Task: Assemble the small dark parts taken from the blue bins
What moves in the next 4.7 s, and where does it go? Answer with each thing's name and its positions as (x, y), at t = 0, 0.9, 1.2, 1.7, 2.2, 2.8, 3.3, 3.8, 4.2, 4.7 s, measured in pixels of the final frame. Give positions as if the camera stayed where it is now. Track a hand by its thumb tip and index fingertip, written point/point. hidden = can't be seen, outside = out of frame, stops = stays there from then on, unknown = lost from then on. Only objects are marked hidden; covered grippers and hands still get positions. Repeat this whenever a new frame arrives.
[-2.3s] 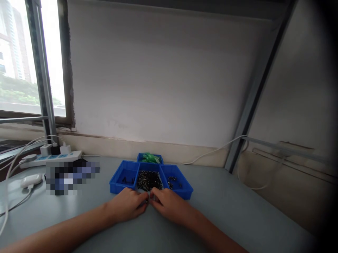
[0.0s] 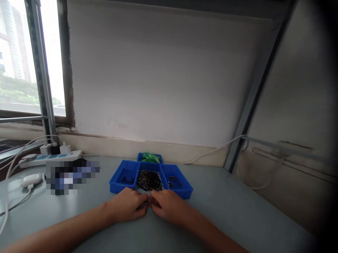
left hand: (144, 207)/(143, 207) (143, 205)/(143, 205) (143, 205)/(142, 205) (145, 194)/(151, 186) (141, 187)/(138, 192) (142, 193)/(142, 194) (143, 214)/(140, 215) (143, 211)/(138, 211) (144, 212)/(139, 211) (144, 211)/(141, 211)
right hand: (154, 205)/(154, 206) (153, 205)/(152, 206) (152, 213)/(148, 213) (152, 208)/(143, 187) (159, 177)/(167, 160) (154, 202)/(146, 191) (157, 199)/(152, 197) (157, 200)/(152, 200) (155, 201)/(152, 202) (155, 198)/(153, 204)

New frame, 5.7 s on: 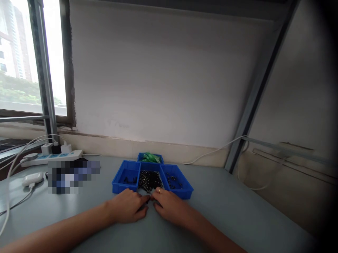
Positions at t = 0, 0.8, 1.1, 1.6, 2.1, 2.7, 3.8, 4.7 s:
left hand: (146, 208)/(148, 204) (145, 209)/(142, 209) (145, 210)/(142, 211) (145, 210)/(142, 211) (145, 210)/(143, 211) (144, 210)/(143, 211) (145, 209)/(143, 211) (144, 210)/(148, 209)
right hand: (157, 202)/(154, 204) (154, 205)/(154, 205) (153, 205)/(152, 203) (153, 205)/(152, 205) (154, 206)/(153, 205) (154, 213)/(152, 206) (155, 205)/(152, 205) (154, 199)/(151, 201)

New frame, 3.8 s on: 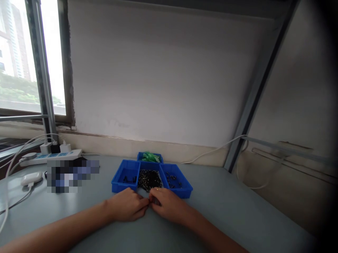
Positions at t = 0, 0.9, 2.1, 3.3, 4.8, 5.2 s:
right hand: (154, 204)/(151, 205) (153, 198)/(150, 200) stops

